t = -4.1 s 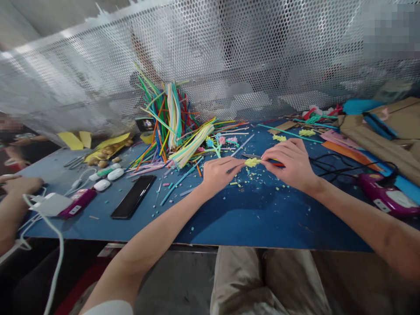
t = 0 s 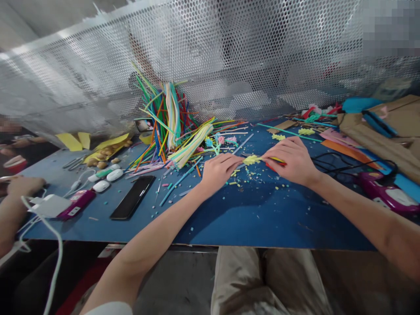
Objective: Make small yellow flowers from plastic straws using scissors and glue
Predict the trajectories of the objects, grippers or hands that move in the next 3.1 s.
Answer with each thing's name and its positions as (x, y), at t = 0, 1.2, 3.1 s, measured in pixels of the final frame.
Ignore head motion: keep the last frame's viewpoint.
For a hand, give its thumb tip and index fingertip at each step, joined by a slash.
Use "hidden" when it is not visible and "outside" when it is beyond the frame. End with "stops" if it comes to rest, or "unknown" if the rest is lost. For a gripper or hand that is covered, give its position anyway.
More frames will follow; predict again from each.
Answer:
right hand: (266, 160)/(264, 160) (263, 160)/(261, 161) (287, 151)/(285, 143)

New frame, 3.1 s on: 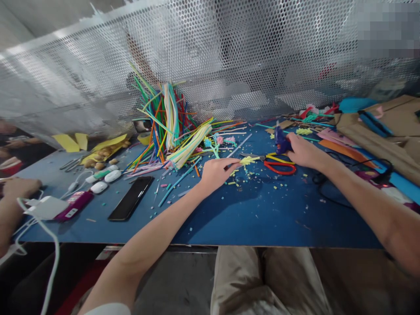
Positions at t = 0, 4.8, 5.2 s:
yellow straw flower: (247, 160) (242, 152) (239, 148)
blue hot glue gun: (282, 142) hidden (273, 158)
left hand: (241, 166)/(240, 164) (233, 158)/(235, 157) (230, 155)/(233, 156)

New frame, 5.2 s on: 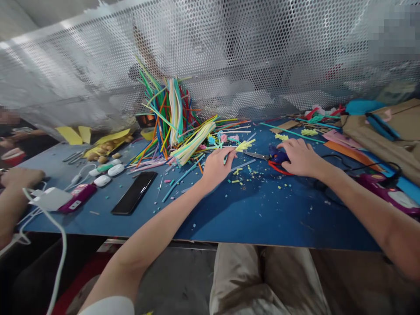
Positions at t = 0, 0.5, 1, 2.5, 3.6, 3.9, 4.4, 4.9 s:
yellow straw flower: (244, 146) (244, 150) (242, 149) (248, 157) stops
left hand: (235, 153)/(238, 154) (235, 153)/(237, 151) (233, 151)/(235, 150) (242, 160)/(242, 158) stops
right hand: (285, 160)/(279, 150) (249, 172)/(242, 171) (242, 170)/(242, 172) (273, 156)/(269, 157) stops

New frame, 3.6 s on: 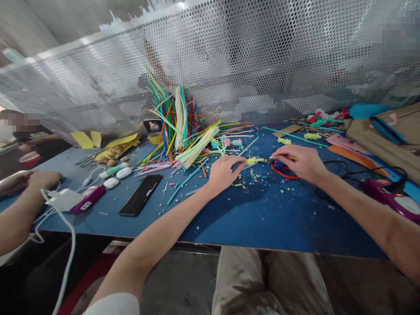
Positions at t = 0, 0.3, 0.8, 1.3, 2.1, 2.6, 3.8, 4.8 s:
right hand: (277, 158)/(273, 157) (277, 158)/(272, 157) (277, 159)/(272, 158) (276, 159)/(274, 159) (275, 163)/(274, 163) (271, 165)/(270, 165) stops

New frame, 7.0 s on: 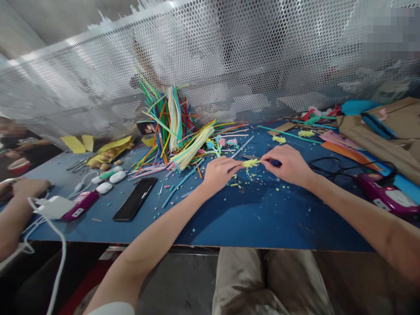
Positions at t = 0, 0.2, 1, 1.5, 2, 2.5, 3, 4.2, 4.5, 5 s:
yellow straw flower: (250, 163) (250, 161) (249, 160) (249, 160) (248, 158) (244, 154) (248, 160) (249, 164) stops
red and yellow scissors: (262, 161) (262, 161) (262, 161) (262, 161) (274, 163) (281, 151) (275, 156) (273, 164) (273, 165) (276, 164)
blue hot glue gun: (276, 162) (276, 162) (283, 161) (304, 153) (322, 149) stops
left hand: (243, 168)/(243, 165) (242, 167)/(243, 164) (241, 164)/(241, 162) (241, 165)/(242, 162) (240, 162)/(241, 161) (236, 160)/(236, 158) (238, 164)/(239, 162) (240, 167)/(240, 164) stops
right hand: (265, 162)/(262, 163) (267, 158)/(264, 160) (289, 162)/(281, 155) (304, 152)/(294, 147) (283, 167)/(282, 164) (277, 164)/(284, 156) (277, 174)/(286, 162) (278, 180)/(286, 168) stops

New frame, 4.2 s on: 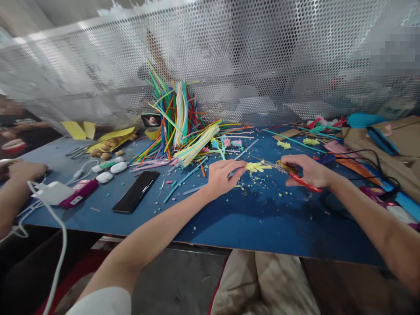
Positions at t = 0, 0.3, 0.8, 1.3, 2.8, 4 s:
red and yellow scissors: (289, 171) (289, 172) (290, 171) (292, 170) (291, 170) (286, 158)
right hand: (282, 186)/(291, 174) (281, 186)/(291, 174) (280, 183)/(292, 173) (283, 174)/(297, 171) (282, 177)/(294, 172) (278, 162)/(293, 164)

